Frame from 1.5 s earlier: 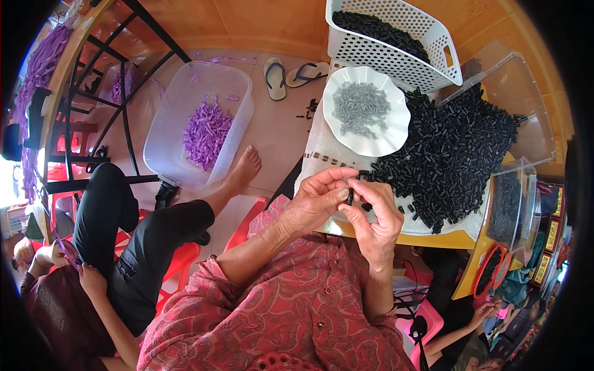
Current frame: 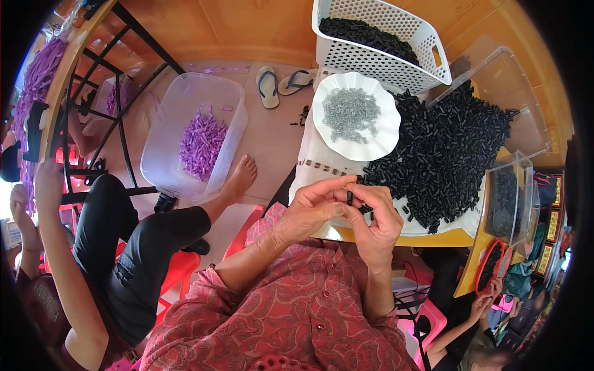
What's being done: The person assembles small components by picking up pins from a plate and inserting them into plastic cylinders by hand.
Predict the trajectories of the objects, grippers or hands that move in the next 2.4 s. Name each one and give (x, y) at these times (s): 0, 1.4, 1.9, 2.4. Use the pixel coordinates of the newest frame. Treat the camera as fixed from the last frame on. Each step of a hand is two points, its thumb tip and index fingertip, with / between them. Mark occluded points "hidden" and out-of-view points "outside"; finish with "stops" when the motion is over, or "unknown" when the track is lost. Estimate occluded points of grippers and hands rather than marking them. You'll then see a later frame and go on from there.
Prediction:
left hand: (345, 210)/(354, 181) (382, 101)/(380, 96) (346, 193)/(354, 187) (343, 197)/(349, 192)
right hand: (348, 207)/(356, 192) (345, 232)/(348, 229) (363, 232)/(367, 231) (412, 218)/(415, 216)

